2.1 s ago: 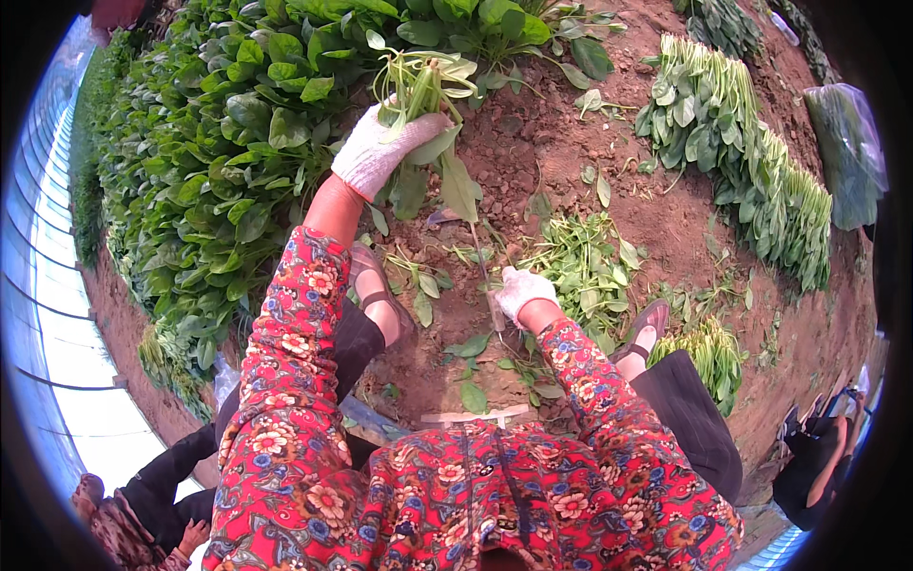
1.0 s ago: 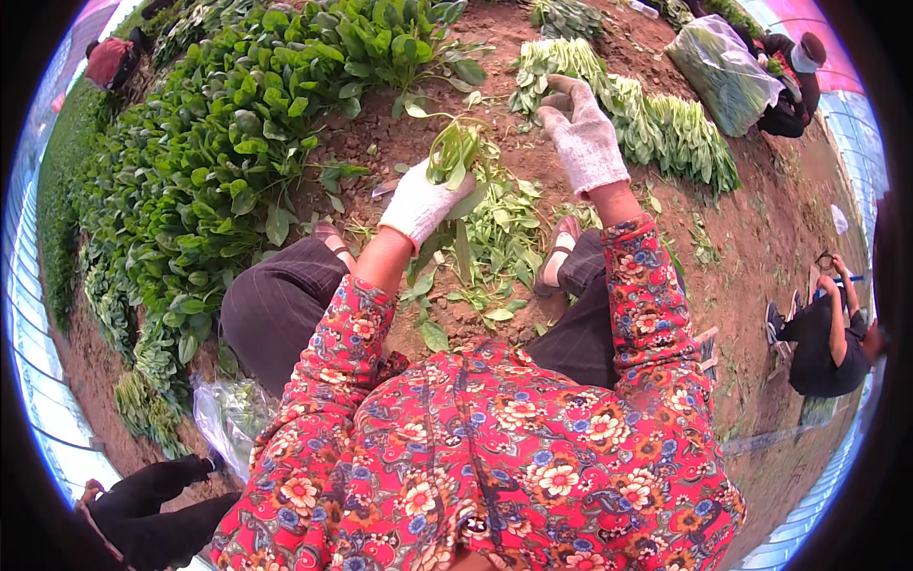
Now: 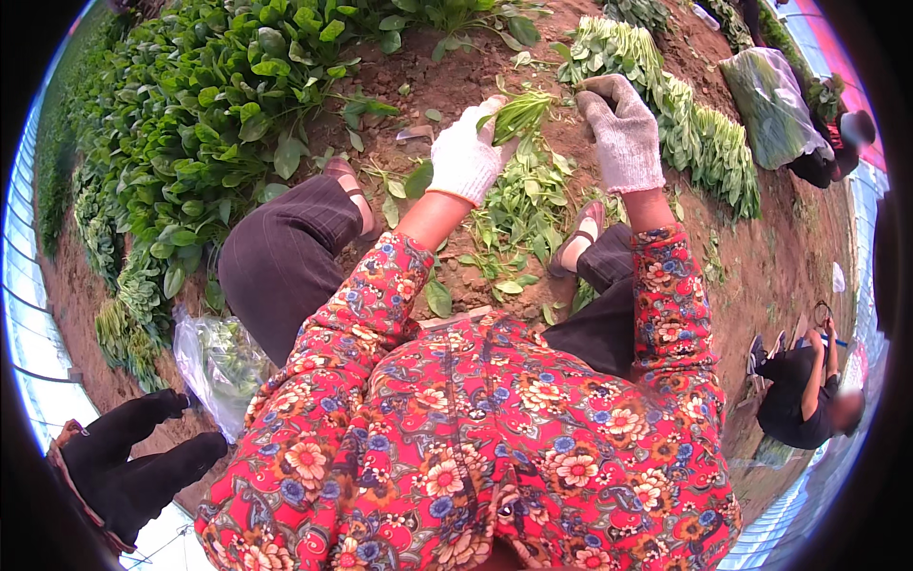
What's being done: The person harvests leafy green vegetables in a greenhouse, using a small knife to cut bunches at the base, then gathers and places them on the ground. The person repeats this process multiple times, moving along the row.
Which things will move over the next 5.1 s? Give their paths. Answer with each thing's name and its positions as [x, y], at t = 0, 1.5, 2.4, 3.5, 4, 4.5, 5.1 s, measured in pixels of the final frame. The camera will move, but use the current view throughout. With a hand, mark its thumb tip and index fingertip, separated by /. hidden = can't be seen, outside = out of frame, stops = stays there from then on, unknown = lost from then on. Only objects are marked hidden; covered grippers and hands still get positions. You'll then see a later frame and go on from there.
bunch of leafy spinach: [488, 134] [528, 202] [528, 166] [539, 136] [545, 147] [577, 130] [545, 169]
left hand: [513, 137]/[497, 102] [544, 211]/[559, 199] [545, 162]/[549, 151] [554, 128]/[547, 77] [552, 108]/[550, 75] [553, 87]/[560, 56] [560, 123]/[561, 113]
right hand: [579, 99]/[579, 93] [575, 115]/[551, 110] [584, 87]/[580, 90] [564, 92]/[560, 94] [564, 84]/[565, 87] [656, 95]/[648, 98] [572, 127]/[574, 117]

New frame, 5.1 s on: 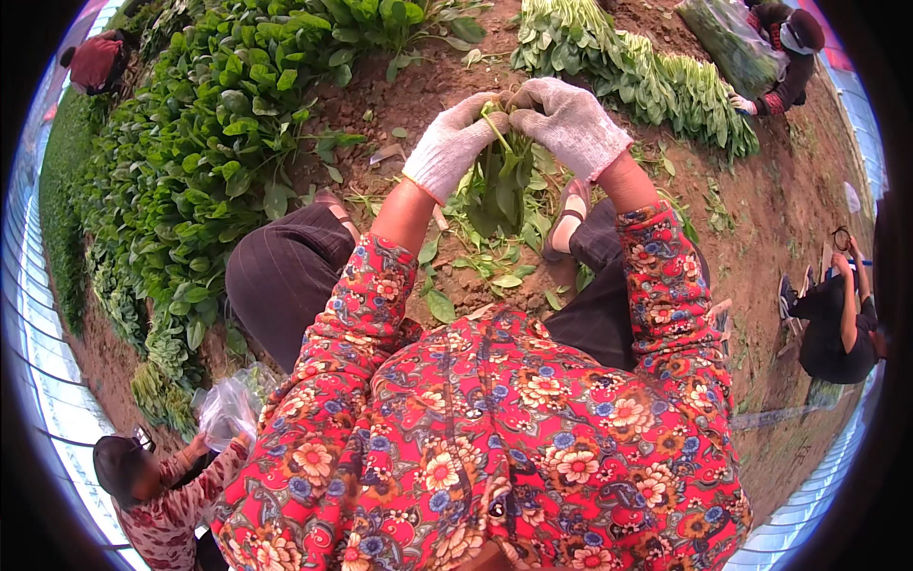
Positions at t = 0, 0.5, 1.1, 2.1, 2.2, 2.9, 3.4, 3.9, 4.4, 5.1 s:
bunch of leafy spinach: [501, 164] [506, 159] [486, 160] [470, 150] [438, 114] [607, 65] [692, 243] [680, 251] [680, 243] [680, 243]
left hand: [503, 115]/[507, 104] [499, 114]/[502, 95] [477, 108]/[473, 84] [436, 83]/[452, 75] [399, 65]/[408, 55] outside [409, 130]/[417, 117] [416, 173]/[421, 162] [431, 196]/[434, 183] [442, 203]/[447, 187]
right hand: [515, 116]/[517, 105] [518, 107]/[514, 72] [475, 119]/[497, 77] [445, 102]/[465, 65] [431, 119]/[440, 55] [589, 37]/[588, 8] [710, 248]/[717, 228] [694, 255]/[692, 243] [652, 244]/[657, 231] [655, 259]/[666, 248]

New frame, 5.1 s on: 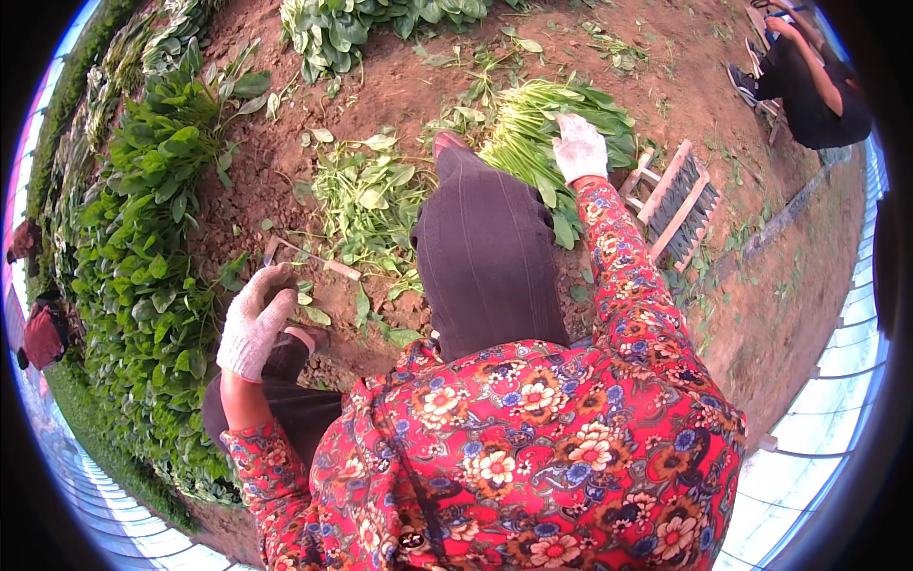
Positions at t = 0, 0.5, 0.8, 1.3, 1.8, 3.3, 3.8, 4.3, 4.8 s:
small wooden-handled harvesting knife: [310, 256] [310, 256] [310, 256] [310, 256] [310, 256] [279, 219] [225, 243] [225, 262] [227, 274]
bunch of long-stemmed spinach: hidden hidden hidden hidden [169, 409] [198, 300] [191, 310] [196, 316] [201, 320]
left hand: [288, 296]/[287, 272] [262, 308]/[257, 276] [217, 345]/[200, 330] [211, 370]/[199, 357] [223, 411]/[211, 397] [235, 283]/[224, 276] [219, 298]/[213, 293] [224, 308]/[216, 303] [220, 306]/[224, 309]
right hand: [557, 137]/[561, 118] [503, 188]/[508, 182] [551, 85]/[575, 44] unknown

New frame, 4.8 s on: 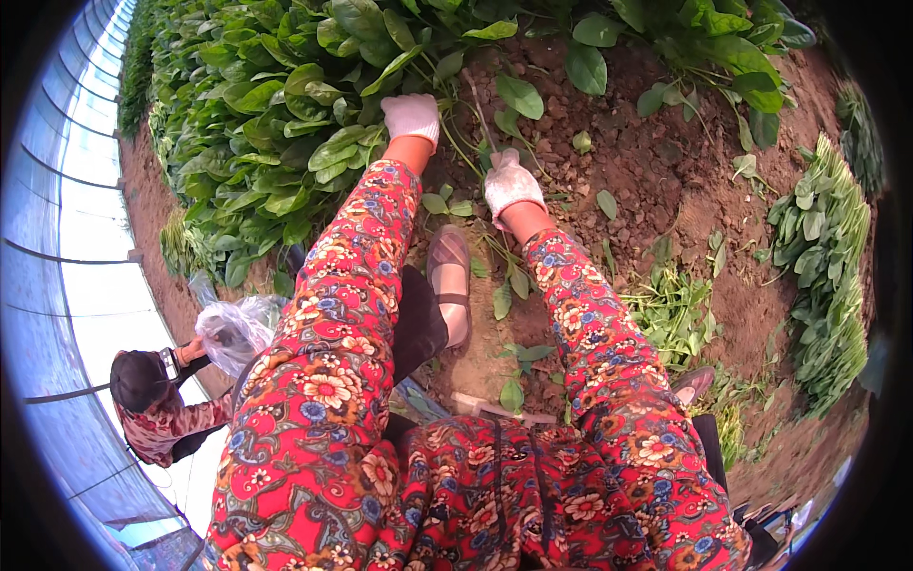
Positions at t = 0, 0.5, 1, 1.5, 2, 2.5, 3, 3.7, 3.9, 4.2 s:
small wooden-handled harvesting knife: [482, 118] [499, 150] [472, 125] [574, 221] [562, 324] stops
bunch of long-stemmed spinach: [382, 89] [378, 92] [363, 107] [416, 144] [409, 285] [615, 445] [710, 385] [698, 442] [703, 434] [707, 407]
left hand: [420, 108]/[418, 111] [417, 117]/[415, 118] [404, 115]/[401, 116] [447, 149]/[451, 131] [444, 311]/[468, 245] [632, 455]/[688, 446] [706, 383]/[746, 369] [721, 440]/[765, 432] [716, 428]/[759, 422] [709, 398]/[756, 394]
right hand: [490, 165]/[500, 156] [507, 204]/[518, 193] [483, 162]/[495, 156] [550, 271]/[569, 261] [591, 353]/[655, 274] [723, 526]/[756, 490] unknown

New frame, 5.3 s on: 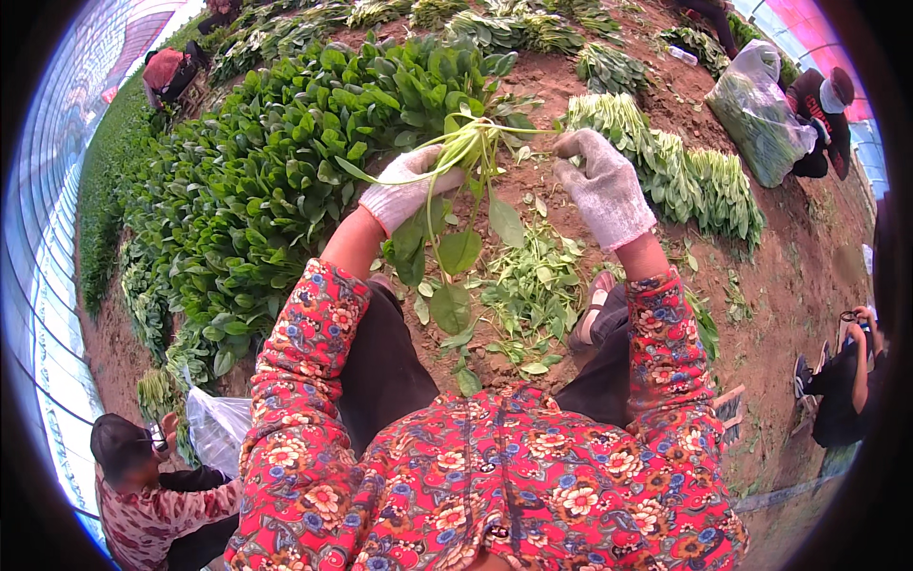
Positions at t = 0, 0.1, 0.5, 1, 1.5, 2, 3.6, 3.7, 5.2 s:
bunch of long-stemmed spinach: [445, 193] [452, 194] [448, 196] [459, 206] [464, 226] [470, 220] [508, 193] [514, 191] [699, 145]
left hand: [462, 177]/[466, 157] [462, 181]/[468, 160] [450, 168]/[463, 160] [476, 188]/[486, 163] [479, 209]/[493, 168] [486, 194]/[494, 171] [466, 180]/[475, 165] [458, 170]/[465, 158] [486, 175]/[485, 132]
right hand: [557, 168]/[561, 154] [572, 141]/[596, 102] [579, 124]/[588, 115] [526, 170]/[525, 136] [567, 130]/[588, 107] [523, 173]/[520, 144] [509, 148]/[522, 128] [518, 143]/[531, 124] [748, 83]/[770, 70]

